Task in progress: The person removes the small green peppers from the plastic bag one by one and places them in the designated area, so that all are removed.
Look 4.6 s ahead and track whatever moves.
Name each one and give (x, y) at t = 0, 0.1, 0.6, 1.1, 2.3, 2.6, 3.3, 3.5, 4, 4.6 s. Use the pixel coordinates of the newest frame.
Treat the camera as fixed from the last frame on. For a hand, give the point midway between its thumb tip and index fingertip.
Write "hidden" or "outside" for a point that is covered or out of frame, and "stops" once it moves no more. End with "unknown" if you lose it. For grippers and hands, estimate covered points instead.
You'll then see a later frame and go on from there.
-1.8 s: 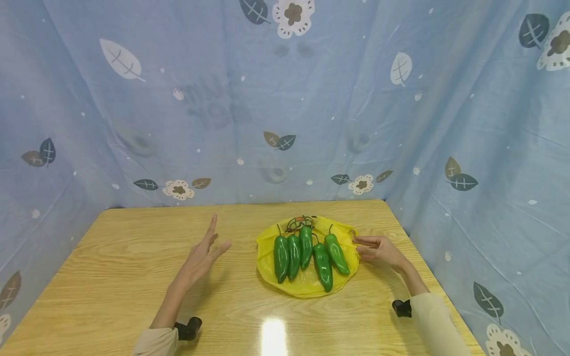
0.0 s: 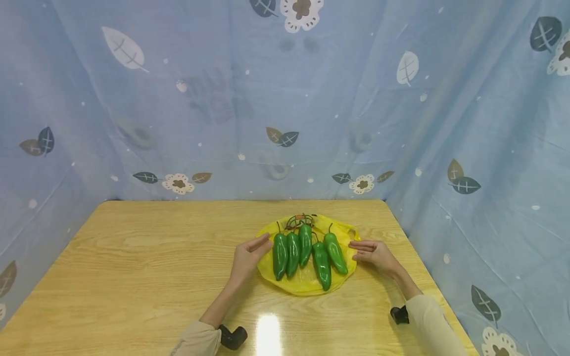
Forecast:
green pepper: (281, 255) (281, 255) (281, 255) (281, 255) (280, 251) (279, 246) (260, 227) (256, 228) (247, 230) (239, 218)
left hand: (271, 240) (274, 240) (279, 244) (291, 251) (279, 258) (279, 252) (261, 233) (256, 233) (248, 236) (240, 224)

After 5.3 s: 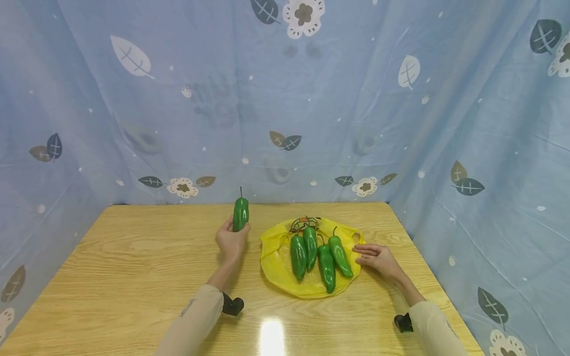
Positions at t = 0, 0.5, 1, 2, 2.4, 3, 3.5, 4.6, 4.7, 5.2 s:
green pepper: (240, 216) (235, 221) (235, 227) (238, 229) stops
left hand: (241, 221) (237, 228) (236, 233) (237, 233) (234, 231) (243, 239) (261, 247) (295, 259) (297, 260) (299, 265)

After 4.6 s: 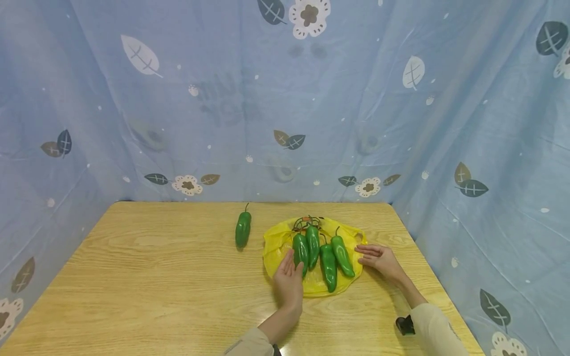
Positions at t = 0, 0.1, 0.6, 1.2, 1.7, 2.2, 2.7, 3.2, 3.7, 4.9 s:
green pepper: (301, 254) (300, 253) (300, 253) (301, 250) (300, 248) (296, 246) (291, 232) (274, 222) (251, 215) (222, 228)
left hand: (298, 258) (299, 259) (302, 263) (301, 258) (299, 257) (296, 254) (292, 240) (274, 231) (250, 224) (220, 236)

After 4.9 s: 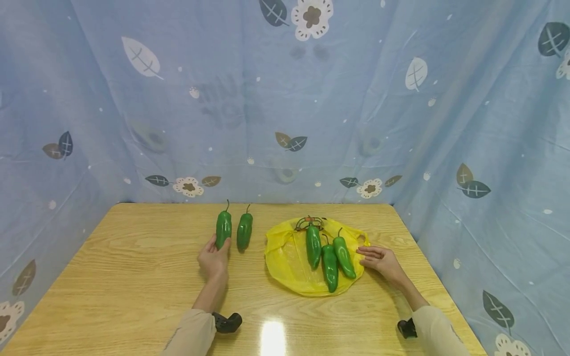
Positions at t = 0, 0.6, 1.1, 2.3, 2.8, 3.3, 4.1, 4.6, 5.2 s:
left hand: (221, 238) (224, 238) (227, 239) (219, 235) (225, 242) (255, 248) (308, 256) (314, 253) (314, 256)

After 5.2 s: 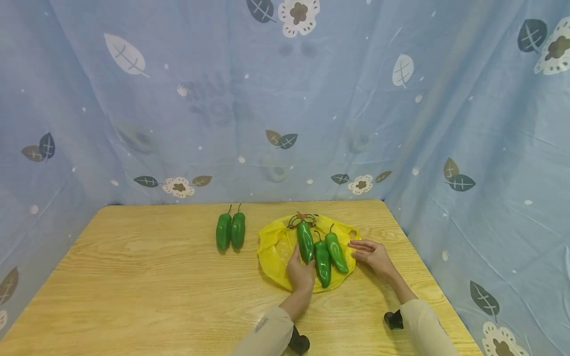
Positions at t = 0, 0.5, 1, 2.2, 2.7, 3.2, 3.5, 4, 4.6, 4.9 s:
green pepper: (305, 241) (306, 239) (307, 237) (306, 236) (302, 230) (300, 215) (296, 215) (284, 217) (269, 219) (260, 218)
left hand: (306, 253) (309, 250) (307, 244) (308, 246) (303, 241) (299, 224) (294, 223) (284, 228) (268, 230) (260, 231)

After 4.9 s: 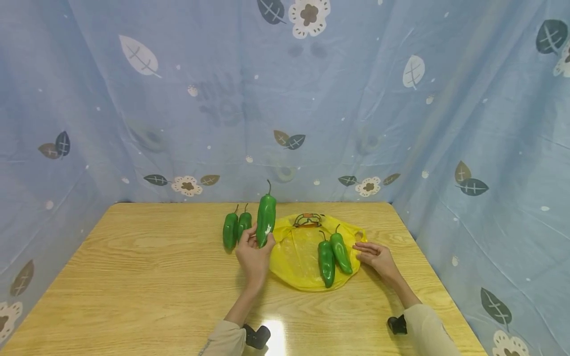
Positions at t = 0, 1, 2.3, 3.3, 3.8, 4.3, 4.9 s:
green pepper: (266, 219) (232, 215) (208, 221) (208, 228) stops
left hand: (266, 231) (233, 227) (206, 232) (207, 239) (209, 240) (211, 239) (204, 237)

